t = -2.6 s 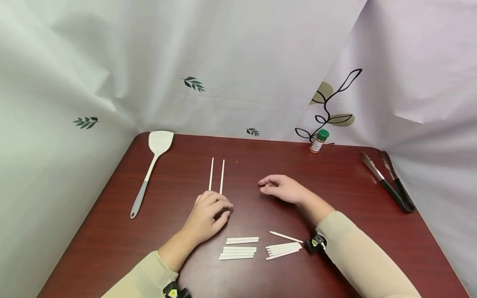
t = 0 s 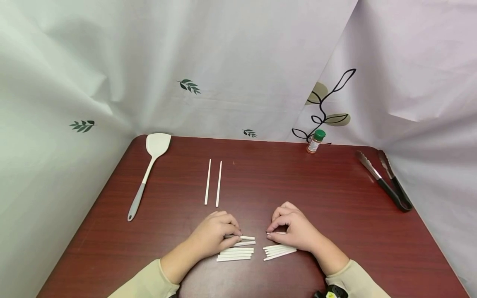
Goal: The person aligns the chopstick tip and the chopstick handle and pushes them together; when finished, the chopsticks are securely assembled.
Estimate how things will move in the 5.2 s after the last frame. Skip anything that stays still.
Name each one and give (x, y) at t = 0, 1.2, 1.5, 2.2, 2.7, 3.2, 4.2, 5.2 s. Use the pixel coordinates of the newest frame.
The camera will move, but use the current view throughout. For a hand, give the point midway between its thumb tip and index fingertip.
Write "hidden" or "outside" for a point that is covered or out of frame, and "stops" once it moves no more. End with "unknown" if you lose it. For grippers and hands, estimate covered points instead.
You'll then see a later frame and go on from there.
white chopstick handle: (242, 238) (241, 225) (244, 227) (246, 229) (246, 229) (247, 229) (248, 231) (249, 232)
white chopstick tip: (280, 233) (282, 220) (278, 219) (271, 231) (271, 230) (271, 227) (271, 230) (272, 231)
left hand: (237, 241) (237, 228) (239, 230) (241, 232) (241, 233) (242, 234) (243, 236) (244, 240)
right hand: (265, 239) (268, 221) (264, 220) (256, 236) (256, 235) (257, 234) (256, 236) (256, 239)

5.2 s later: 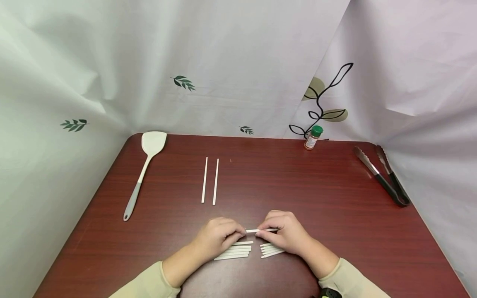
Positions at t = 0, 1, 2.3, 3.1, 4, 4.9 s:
white chopstick handle: (245, 231) (249, 222) (240, 212) (236, 207) (229, 195) (227, 192)
white chopstick tip: (269, 229) (271, 209) (248, 182) (237, 180) (229, 171) (228, 169)
left hand: (241, 238) (242, 233) (234, 223) (231, 214) (223, 200) (221, 199)
right hand: (253, 237) (267, 211) (245, 179) (231, 178) (224, 167) (226, 163)

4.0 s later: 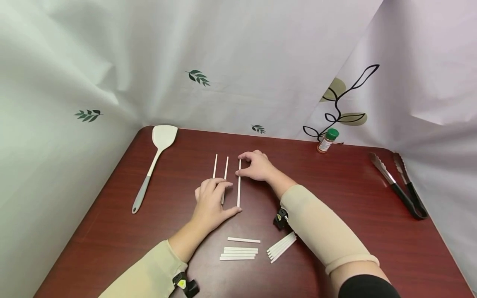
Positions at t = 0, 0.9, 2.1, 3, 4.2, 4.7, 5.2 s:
white chopstick handle: (244, 240) (244, 240) (244, 240) (244, 240) (245, 237) (245, 235) (246, 224)
left hand: (232, 200) (231, 199) (239, 213) (244, 233) (245, 242) (245, 240) (244, 229)
right hand: (234, 165) (236, 162) (268, 185) (277, 237) (276, 247) (278, 252) (277, 240)

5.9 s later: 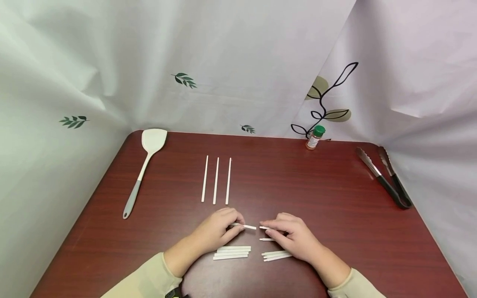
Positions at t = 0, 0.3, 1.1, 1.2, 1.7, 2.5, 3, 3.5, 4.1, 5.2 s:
white chopstick handle: (243, 225) (244, 227) (245, 227) (245, 227) (246, 226) (247, 228) (247, 227) (252, 232) (255, 227) (246, 196)
white chopstick tip: (274, 229) (273, 234) (274, 233) (273, 233) (274, 233) (273, 229) (275, 217) (278, 211) (278, 200) (246, 169)
left hand: (240, 230) (241, 231) (242, 231) (242, 232) (242, 231) (244, 233) (246, 233) (248, 239) (247, 243) (247, 208)
right hand: (261, 231) (259, 237) (260, 235) (260, 235) (260, 235) (259, 233) (269, 222) (275, 208) (276, 197) (242, 164)

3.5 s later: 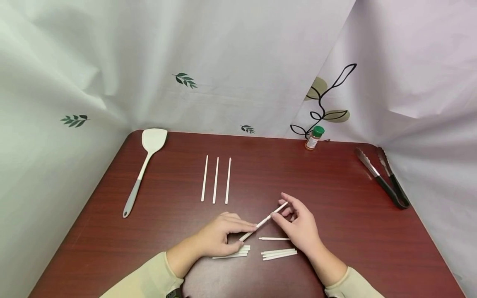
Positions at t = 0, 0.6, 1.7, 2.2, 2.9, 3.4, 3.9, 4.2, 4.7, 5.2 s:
white chopstick handle: (252, 231) (255, 226) (245, 195) (242, 193) stops
white chopstick tip: (277, 210) (277, 200) (245, 168) (243, 169) stops
left hand: (247, 238) (247, 242) (247, 207) (244, 206) (240, 204) stops
right hand: (274, 207) (276, 196) (242, 164) (238, 165) (236, 166) (235, 165) (235, 165) (235, 165) (234, 165) (242, 167)

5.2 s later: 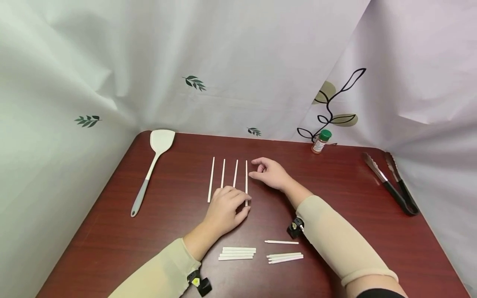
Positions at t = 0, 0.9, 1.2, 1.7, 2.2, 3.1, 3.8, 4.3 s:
white chopstick handle: (239, 248) (239, 248) (239, 248) (245, 249) (245, 246) (243, 225) (247, 230) (249, 232)
white chopstick tip: (282, 242) (282, 242) (282, 242) (280, 241) (281, 240) (281, 228) (278, 237) (277, 238)
left hand: (246, 205) (241, 226) (243, 233) (244, 245) (243, 247) (242, 230) (247, 234) (250, 236)
right hand: (248, 169) (274, 204) (272, 226) (268, 244) (267, 245) (270, 231) (264, 239) (261, 240)

